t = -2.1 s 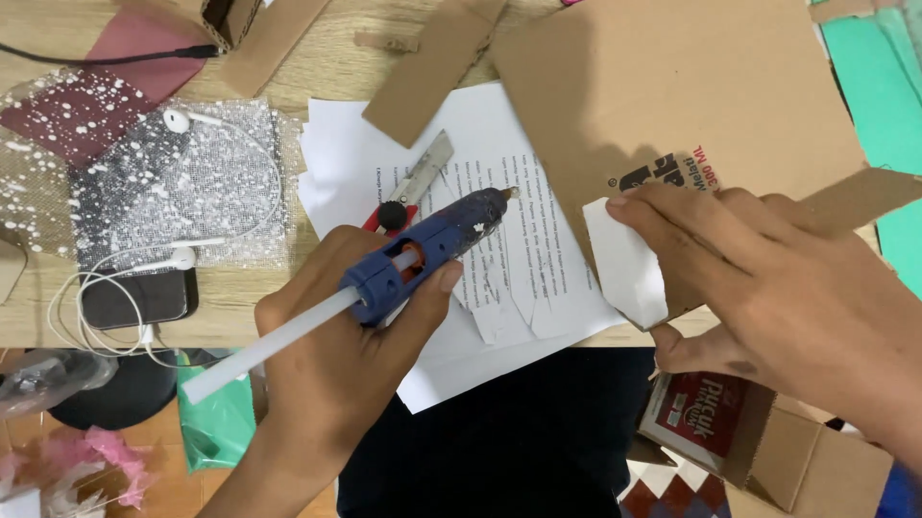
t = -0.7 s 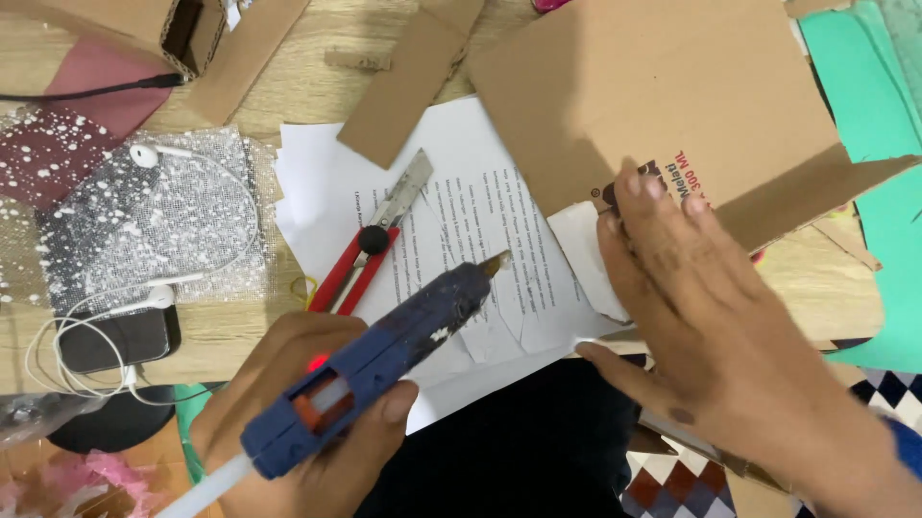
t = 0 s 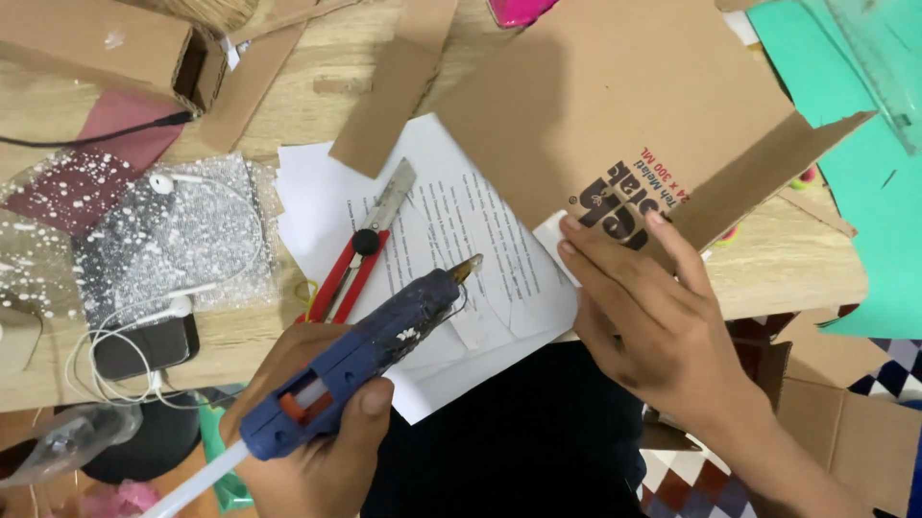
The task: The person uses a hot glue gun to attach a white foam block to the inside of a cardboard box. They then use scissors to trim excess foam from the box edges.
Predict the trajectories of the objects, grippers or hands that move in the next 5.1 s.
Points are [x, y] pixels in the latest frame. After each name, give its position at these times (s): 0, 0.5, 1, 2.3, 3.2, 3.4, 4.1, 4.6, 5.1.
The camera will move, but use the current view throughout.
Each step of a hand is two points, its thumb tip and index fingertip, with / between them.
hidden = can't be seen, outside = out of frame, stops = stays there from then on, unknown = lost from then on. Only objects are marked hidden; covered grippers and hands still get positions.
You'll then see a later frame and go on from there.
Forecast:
blue hot glue gun: [360, 357] [521, 376] [541, 358] [526, 334] [542, 339] [520, 323] [503, 329] [472, 350] [451, 377]
folded cardboard box with white foam end: [627, 129] [642, 168] [647, 166] [649, 170] [652, 169] [651, 169] [648, 170] [652, 182] [673, 183]
left hand: [379, 369]/[368, 363] [516, 398]/[499, 369] [528, 370]/[513, 356] [526, 343]/[497, 359] [550, 349]/[515, 368] [508, 328]/[496, 354] [516, 323]/[485, 331] [498, 357]/[467, 344] [481, 386]/[451, 361]
right hand: [592, 280]/[567, 249] [643, 317]/[623, 320] [631, 308]/[625, 320] [634, 310]/[623, 322] [633, 316]/[618, 321] [633, 316]/[619, 321] [631, 332]/[621, 325] [663, 328]/[695, 338] [707, 354]/[706, 323]

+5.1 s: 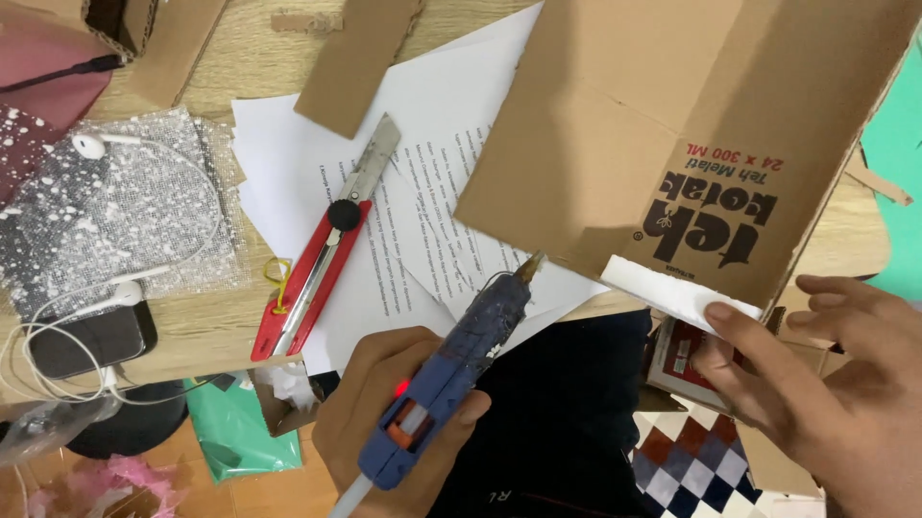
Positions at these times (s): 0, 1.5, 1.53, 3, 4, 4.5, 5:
blue hot glue gun: [447, 374] [477, 336] [481, 337] [473, 322] [436, 388] [562, 354] [570, 332]
folded cardboard box with white foam end: [691, 144] [660, 103] [659, 99] [641, 130] [652, 124] [710, 144] [722, 142]
left hand: [481, 383]/[446, 356] [499, 354]/[473, 338] [503, 357]/[474, 341] [493, 322]/[449, 351] [456, 405]/[441, 396] [591, 359]/[542, 354] [597, 336]/[548, 356]
right hand: [722, 334]/[726, 302] [658, 312]/[634, 291] [662, 307]/[635, 291] [670, 287]/[635, 296] [620, 268]/[678, 260] [692, 286]/[704, 285] [676, 280]/[692, 288]

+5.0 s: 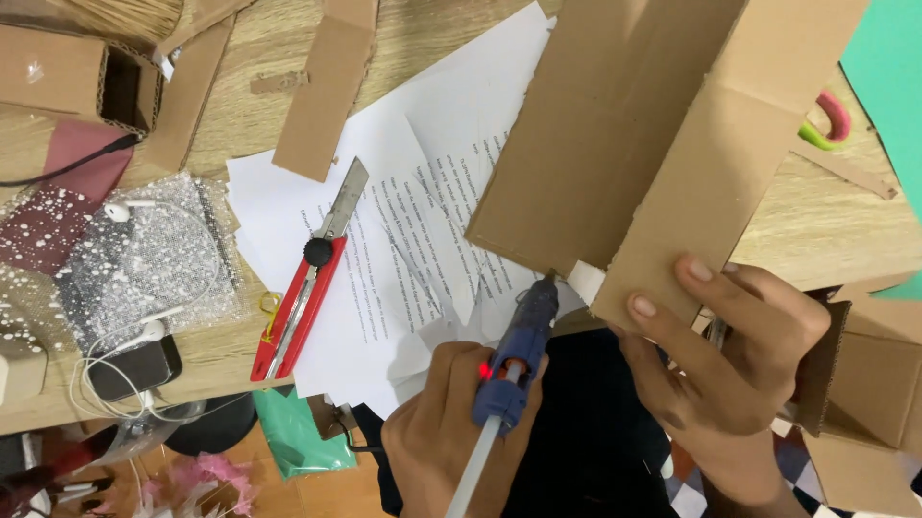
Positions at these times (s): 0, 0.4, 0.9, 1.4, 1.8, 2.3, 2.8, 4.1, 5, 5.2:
blue hot glue gun: [519, 353] [473, 329] [482, 329] [488, 327] [452, 315] [529, 349] [533, 353] [428, 307] [468, 322] [532, 377]
left hand: [547, 355]/[495, 377] [496, 335]/[452, 361] [501, 336]/[452, 373] [507, 341]/[458, 368] [467, 321]/[434, 341] [554, 353]/[501, 389] [553, 355]/[495, 395] [445, 307]/[396, 354] [474, 323]/[439, 368] [542, 365]/[498, 370]

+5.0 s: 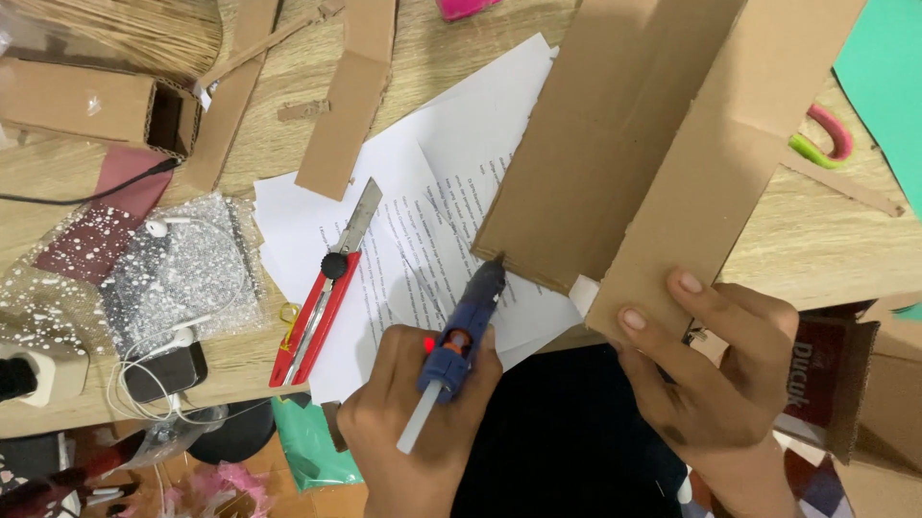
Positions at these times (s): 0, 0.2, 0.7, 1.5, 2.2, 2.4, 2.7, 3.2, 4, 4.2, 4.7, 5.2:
blue hot glue gun: [464, 328] [521, 370] [441, 283] outside stops
folded cardboard box with white foam end: [663, 161] [656, 156] [915, 209] outside outside outside outside outside outside outside outside outside
left hand: [480, 334]/[444, 376] [543, 375]/[500, 379] [426, 325]/[410, 266] outside outside outside outside outside outside outside outside outside
right hand: [636, 313]/[632, 319] [635, 323]/[637, 319] [815, 411]/outside outside outside outside outside outside outside outside outside outside/[741, 497]

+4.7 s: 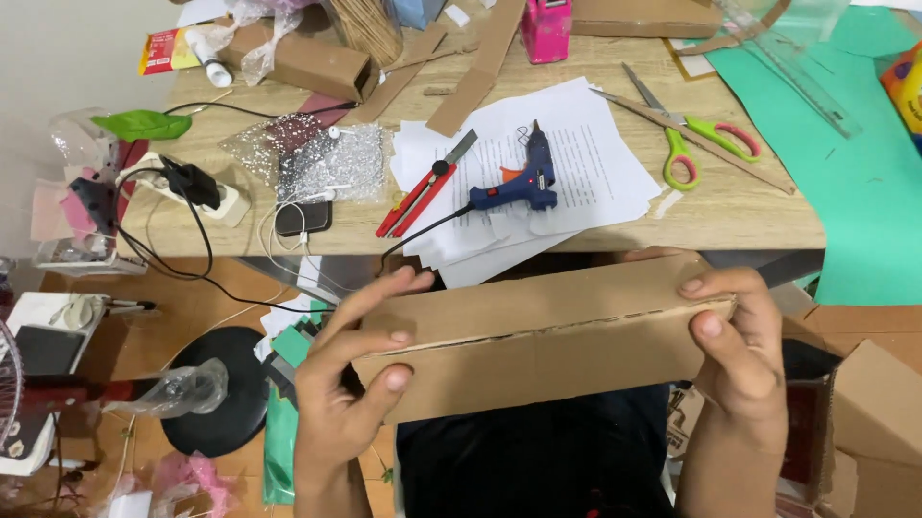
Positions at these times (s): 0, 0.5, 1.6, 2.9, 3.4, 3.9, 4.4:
folded cardboard box with white foam end: [540, 340] [537, 318] [549, 322] [504, 268] [524, 231] [423, 230] [429, 251]
green and pink scissors: [673, 125] [673, 125] [673, 125] [673, 125] [673, 125] [673, 125] [677, 101]
long thin cardboard strip: [696, 140] [696, 140] [696, 140] [696, 140] [696, 140] [697, 138] [716, 113]
left hand: [403, 367]/[412, 342] [411, 349]/[421, 344] [516, 262]/[480, 201] [506, 213]/[435, 165] [512, 259]/[519, 242] [462, 260]/[435, 224] [485, 285]/[461, 235]
right hand: [705, 321]/[696, 294] [703, 289]/[687, 248] [591, 233]/[567, 188] [579, 217]/[536, 193] [572, 236]/[538, 194] [693, 168]/[712, 127] [690, 132]/[737, 154]

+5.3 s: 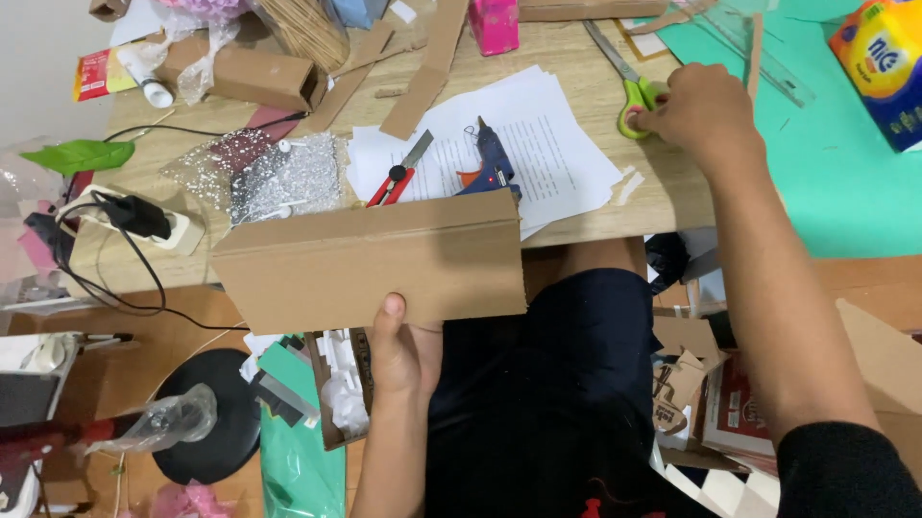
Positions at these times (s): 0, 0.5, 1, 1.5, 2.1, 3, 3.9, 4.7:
folded cardboard box with white foam end: [372, 262] [320, 239] [334, 256] [340, 251] [378, 245] [414, 240] [309, 282] [410, 310]
green and pink scissors: [631, 82] [613, 216] [533, 310] [538, 305] [560, 299] [575, 272] [636, 131] [618, 149]
left hand: [394, 299]/[393, 247] [339, 281]/[336, 225] [372, 288]/[355, 233] [372, 285]/[358, 234] [407, 282]/[393, 235] [437, 285]/[419, 236] [359, 308]/[324, 225] [406, 353]/[397, 301]
right hand: [626, 116]/[680, 121] [595, 290]/[584, 229] [507, 349]/[503, 286] [510, 336]/[520, 276] [524, 327]/[537, 271] [563, 335]/[550, 267] [664, 171]/[674, 131] [505, 257]/[490, 177]

